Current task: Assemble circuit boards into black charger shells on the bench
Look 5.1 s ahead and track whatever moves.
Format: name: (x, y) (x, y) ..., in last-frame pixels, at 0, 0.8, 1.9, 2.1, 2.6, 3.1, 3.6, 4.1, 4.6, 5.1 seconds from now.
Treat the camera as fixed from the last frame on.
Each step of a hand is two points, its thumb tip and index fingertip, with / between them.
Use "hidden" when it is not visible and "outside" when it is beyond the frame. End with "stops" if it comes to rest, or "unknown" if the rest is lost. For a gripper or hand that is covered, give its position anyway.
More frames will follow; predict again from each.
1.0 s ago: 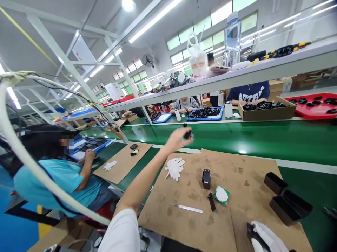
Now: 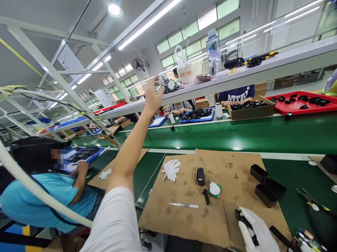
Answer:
assembled black charger: (244, 222) (244, 226) (244, 227) (257, 229) (244, 227) (256, 224) (253, 224) (246, 203) stops
green circuit board with white pad and plug cap: (214, 190) (214, 190) (214, 190) (214, 190) (214, 190) (214, 190) (214, 190) (214, 190) (214, 190) outside
black charger shell: (266, 196) (266, 196) (266, 196) (266, 196) (266, 196) (266, 196) (266, 196) (266, 196) (262, 218) (238, 219)
left hand: (164, 88)/(160, 80) (254, 239)/(246, 211) (249, 240)/(239, 211) (239, 235)/(225, 207) (234, 231)/(229, 215) (228, 224)/(222, 209) (228, 226)/(223, 210) (212, 215)/(211, 206) (218, 196)/(212, 187) (228, 251)/(230, 229)
right hand: (241, 223)/(241, 211) (245, 231)/(243, 216) (244, 235)/(241, 222) (250, 238)/(249, 226) (247, 237)/(245, 226) (264, 227)/(253, 224) (250, 224)/(261, 227) (264, 205)/(261, 191) (253, 225)/(264, 240) outside/(231, 243)

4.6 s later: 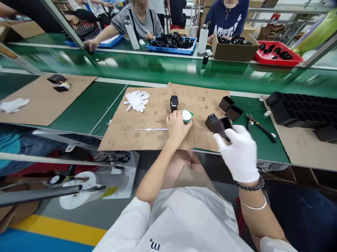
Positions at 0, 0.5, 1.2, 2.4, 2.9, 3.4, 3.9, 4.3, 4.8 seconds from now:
green circuit board with white pad and plug cap: (187, 116) (201, 146) (229, 160) (247, 161) (252, 161) (246, 173) (253, 173) (249, 172) (245, 171)
black charger shell: (225, 127) (206, 131) (206, 131) (206, 131) (213, 147) (213, 160) (216, 162) stops
left hand: (190, 120)/(186, 114) (201, 142)/(201, 133) (225, 172)/(235, 150) (214, 142)/(201, 126) (222, 160)/(215, 138) (215, 170)/(230, 144) (223, 171)/(234, 146) (217, 170)/(231, 147) (219, 169)/(232, 148)
right hand: (217, 132)/(222, 139) (204, 159)/(204, 137) (240, 162)/(223, 146) (247, 165)/(246, 146) (247, 175)/(258, 149) (237, 190)/(257, 171) (238, 185)/(262, 167) (237, 184)/(256, 171) (234, 177)/(248, 172)

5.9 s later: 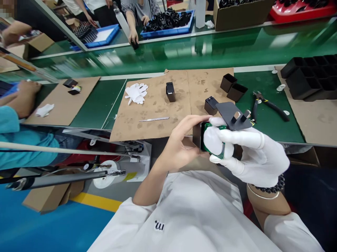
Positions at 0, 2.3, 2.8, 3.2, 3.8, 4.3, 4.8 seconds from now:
green circuit board with white pad and plug cap: (214, 141) hidden (196, 136) (196, 149) hidden hidden hidden
black charger shell: (199, 135) (177, 145) (193, 138) (197, 152) (208, 120) (205, 118) (210, 115)
left hand: (211, 149)/(214, 119) (192, 159)/(190, 131) (205, 148)/(196, 124) (194, 171)/(211, 145) (216, 125)/(210, 112) (202, 130)/(202, 115) (182, 121)/(183, 118)

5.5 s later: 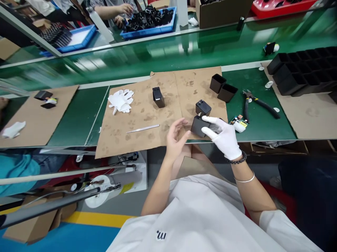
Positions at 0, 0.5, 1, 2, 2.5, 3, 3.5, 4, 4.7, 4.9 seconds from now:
assembled black charger: (203, 108) (203, 108) (203, 108) (203, 108) (203, 108) (200, 115) (192, 117) (197, 100) stops
black charger shell: (201, 127) (200, 116) (170, 37) (144, 58) stops
black charger shell: (227, 92) (227, 92) (227, 92) (227, 92) (227, 92) (227, 92) (227, 92) (227, 92) (197, 122) (196, 122)
green circuit board with white pad and plug cap: (272, 48) (272, 48) (272, 48) (217, 49) (179, 89) (170, 83) (265, 99) (287, 146) (292, 149) (269, 145)
left hand: (189, 131)/(184, 120) (188, 130)/(187, 124) (195, 131)/(196, 125) (192, 131)/(197, 128) (200, 127)/(194, 116) (205, 120)/(196, 106) (198, 121)/(191, 108) (221, 101)/(235, 81) (196, 132)/(204, 115) (205, 127)/(193, 112)
right hand: (201, 129)/(200, 119) (208, 120)/(203, 121) (203, 63)/(209, 46) (213, 43)/(215, 46) (187, 91)/(184, 85) (172, 76)/(178, 84) (285, 84)/(261, 82) (318, 150)/(291, 134) (320, 156)/(309, 141) (277, 148)/(280, 133)

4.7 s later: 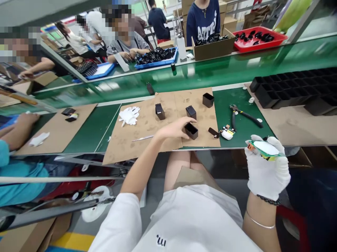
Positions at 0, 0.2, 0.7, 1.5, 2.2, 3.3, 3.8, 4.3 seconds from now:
black charger shell: (191, 131) (191, 132) (183, 150) (180, 153) (180, 151) (177, 154) (176, 152) (169, 156)
green circuit board with white pad and plug cap: (264, 149) (242, 145) (198, 157) (194, 156) hidden (184, 158) (183, 156) hidden
left hand: (190, 139)/(196, 124) (198, 135)/(188, 123) (192, 165)/(195, 137) (192, 173)/(194, 136) (192, 172)/(193, 136) (188, 171)/(189, 139) (185, 171)/(187, 139) (184, 174)/(180, 131)
right hand: (280, 152)/(273, 141) (246, 147)/(248, 135) (193, 176)/(199, 150) (191, 171)/(190, 145) unknown

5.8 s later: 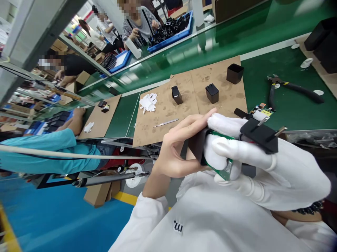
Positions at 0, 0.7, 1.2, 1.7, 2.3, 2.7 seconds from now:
black charger shell: (199, 146) (212, 133) (221, 140) (217, 139) (221, 149) (217, 131)
green circuit board with white pad and plug cap: (217, 153) (218, 134) (223, 139) (224, 138) (221, 150) (224, 129)
left hand: (214, 159)/(215, 117) (228, 149)/(218, 117) (230, 162)/(226, 126) (234, 157)/(221, 123) (224, 174)/(224, 129) (231, 139)/(219, 119)
right hand: (223, 171)/(200, 152) (212, 131)/(205, 130) (224, 143)/(215, 124) unknown

